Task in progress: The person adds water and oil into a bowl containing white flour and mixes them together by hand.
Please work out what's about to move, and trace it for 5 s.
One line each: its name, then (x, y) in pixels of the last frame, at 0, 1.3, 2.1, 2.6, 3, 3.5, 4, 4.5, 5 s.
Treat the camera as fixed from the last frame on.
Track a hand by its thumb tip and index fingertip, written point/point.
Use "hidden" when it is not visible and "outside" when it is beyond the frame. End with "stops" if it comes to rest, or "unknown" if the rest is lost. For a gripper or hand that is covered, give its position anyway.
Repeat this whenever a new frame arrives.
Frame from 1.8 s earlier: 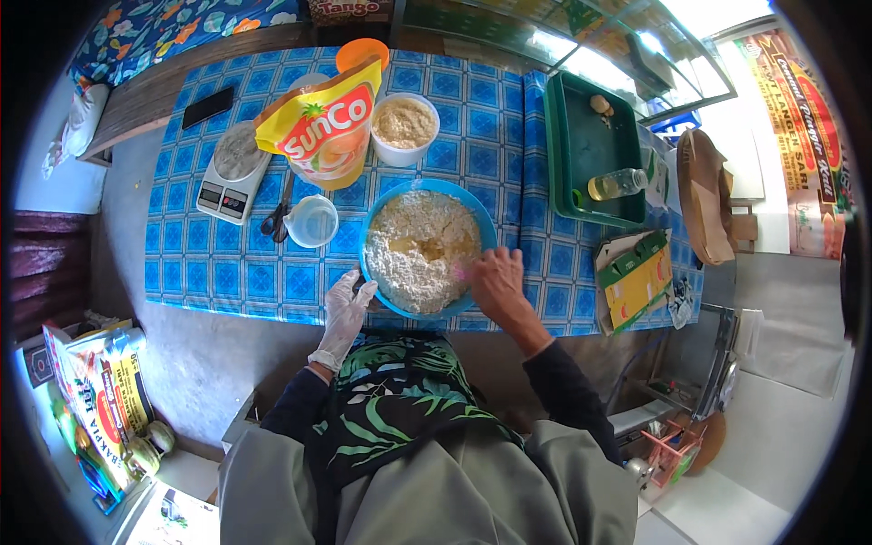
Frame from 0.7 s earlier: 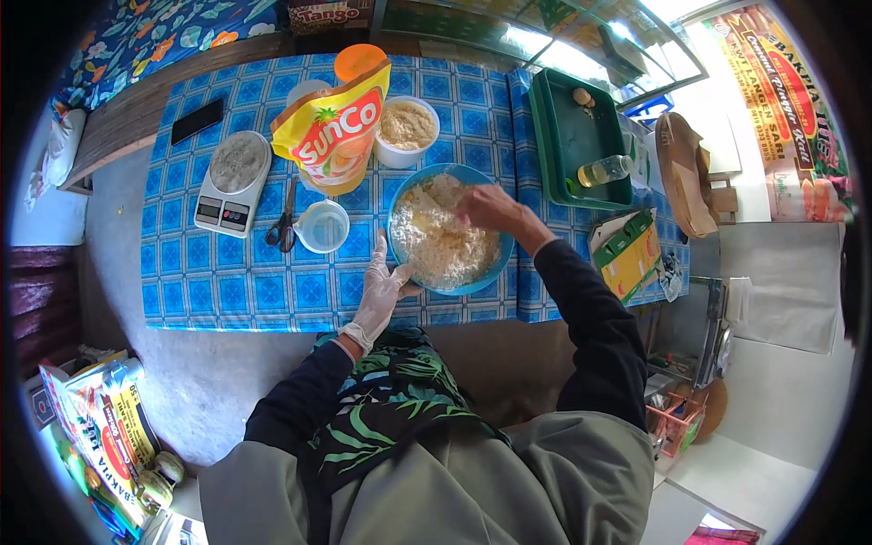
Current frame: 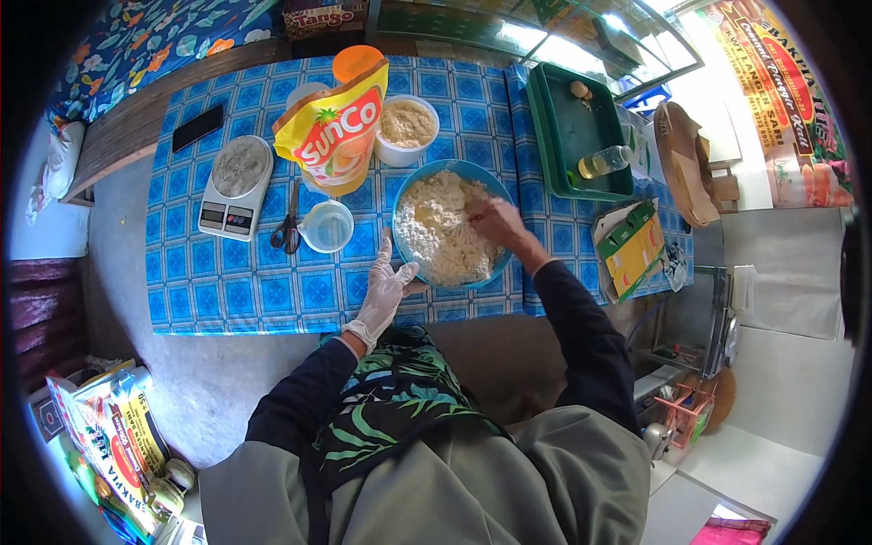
pink spatula: (473, 218) (466, 247) (492, 232) (431, 209) (491, 218) (455, 210) (501, 199) (454, 255) (488, 220)
left hand: (417, 266)/(392, 231) (417, 270)/(390, 232) (410, 261)/(387, 224) (401, 218)/(394, 186) (409, 247)/(383, 222) (416, 249)/(390, 225) (414, 248)/(394, 220) stops
right hand: (475, 220)/(476, 220) (477, 248)/(474, 251) (513, 246)/(507, 239) (445, 194)/(448, 199) (515, 222)/(510, 222) (458, 201)/(460, 202) (517, 202)/(517, 204) (455, 251)/(455, 253) (503, 228)/(498, 212)

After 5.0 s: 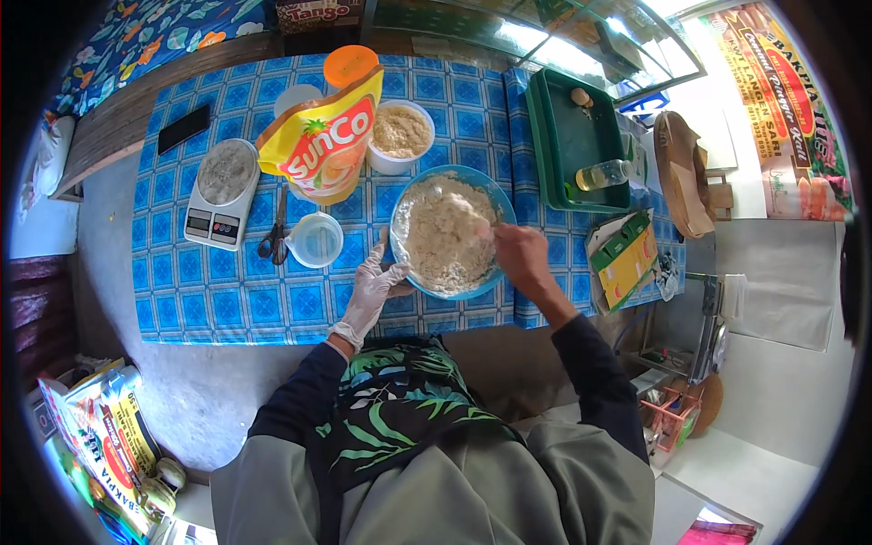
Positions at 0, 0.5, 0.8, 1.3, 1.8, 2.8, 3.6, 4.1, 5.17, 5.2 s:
pink spatula: (482, 232) (494, 231) (483, 261) (460, 253) (452, 234) (496, 196) (482, 226) (467, 235) (482, 230) (484, 226)
left hand: (406, 264)/(388, 232) (398, 262)/(381, 234) (404, 264)/(386, 235) (406, 267)/(384, 235) (406, 266)/(387, 235) (399, 221)/(394, 192) (400, 222)/(392, 203) (407, 250)/(389, 227) (403, 243)/(388, 219) (404, 243)/(389, 219)
right hand: (498, 241)/(493, 224) (507, 231)/(507, 235) (483, 260)/(487, 263) (468, 253)/(465, 256) (468, 253)/(463, 242) (512, 224)/(508, 211) (508, 232)/(508, 232) (472, 239)/(469, 240) (496, 235)/(495, 235) (502, 229)/(501, 229)

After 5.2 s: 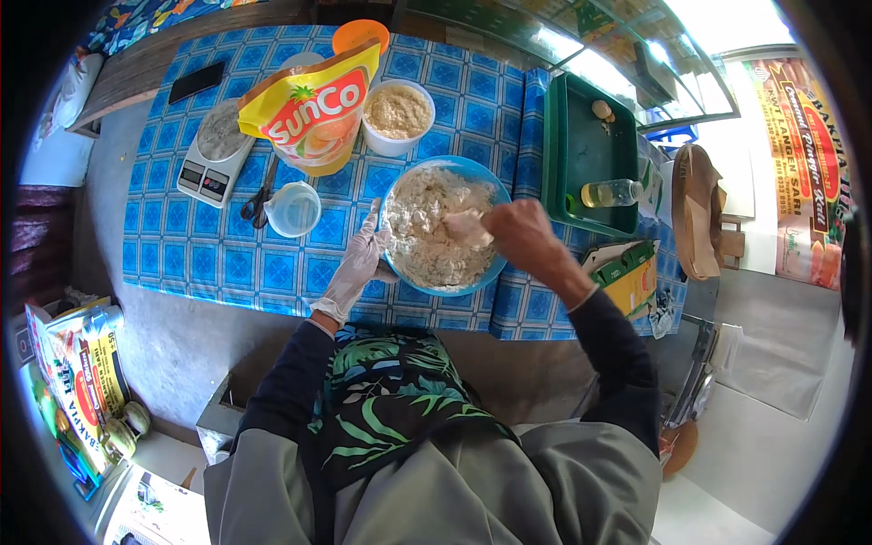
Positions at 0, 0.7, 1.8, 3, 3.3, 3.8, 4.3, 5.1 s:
pink spatula: (471, 223) (473, 261) (469, 240) (489, 258) stops
small clear oil bottle: (612, 193) (612, 193) (612, 193) (610, 193) (589, 182) (485, 218) (560, 191) (614, 185)
right hand: (491, 230)/(491, 231) (470, 264)/(473, 263) (478, 260)/(476, 249) (602, 182)/(631, 189) (581, 190)/(605, 176) (506, 224)/(498, 194) (544, 203)/(563, 170) (543, 225)/(549, 218)

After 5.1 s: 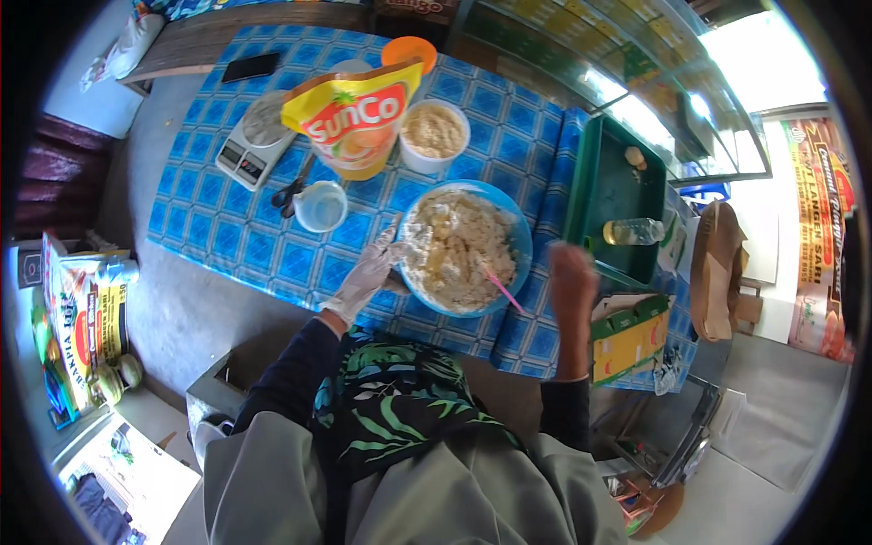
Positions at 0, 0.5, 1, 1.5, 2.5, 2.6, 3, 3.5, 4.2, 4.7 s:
pink spatula: (497, 285) (491, 272) (464, 244) (483, 258) (478, 253) (484, 254) (513, 238) (443, 197) (505, 235) (449, 230)
clear plastic measuring cup: (320, 206) (321, 204) (355, 221) (431, 224) (317, 203) stops
left hand: (402, 244)/(399, 223) (360, 219)/(306, 185) (375, 247)/(321, 187) (434, 246)/(463, 200) (348, 217)/(282, 189) (343, 224)/(278, 198) (400, 264)/(377, 222) (395, 229)/(404, 213) (392, 228)/(396, 210) (408, 238)/(401, 212)
right hand: (558, 261)/(565, 255) (502, 285)/(503, 283) (481, 265)/(482, 261) (502, 285)/(500, 276) (500, 278)/(497, 272) (516, 280)/(511, 274) (522, 270)/(522, 254) (455, 201)/(454, 198) (528, 254)/(524, 250) (461, 233)/(457, 230)

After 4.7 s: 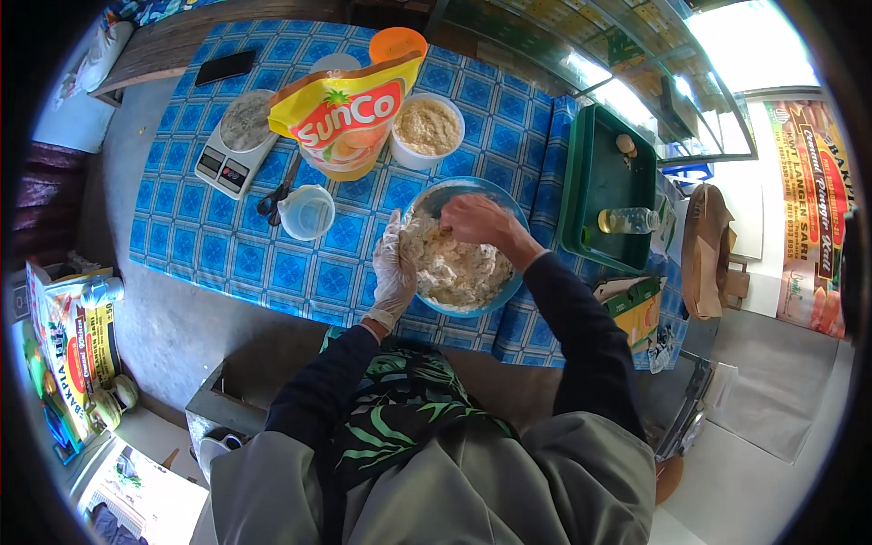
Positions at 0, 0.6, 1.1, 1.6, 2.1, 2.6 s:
pink spatula: (447, 229) (509, 242) (461, 282) (511, 264) (480, 255) (496, 278)
left hand: (404, 239)/(396, 212) (392, 227)/(395, 210) (391, 234)/(394, 216) (404, 232)/(400, 212) (392, 223)/(396, 207) (396, 226)/(401, 210)
right hand: (457, 230)/(453, 227) (527, 245)/(528, 251) (460, 275)/(461, 279) (508, 269)/(514, 276) (497, 264)/(494, 253) (505, 281)/(511, 282)

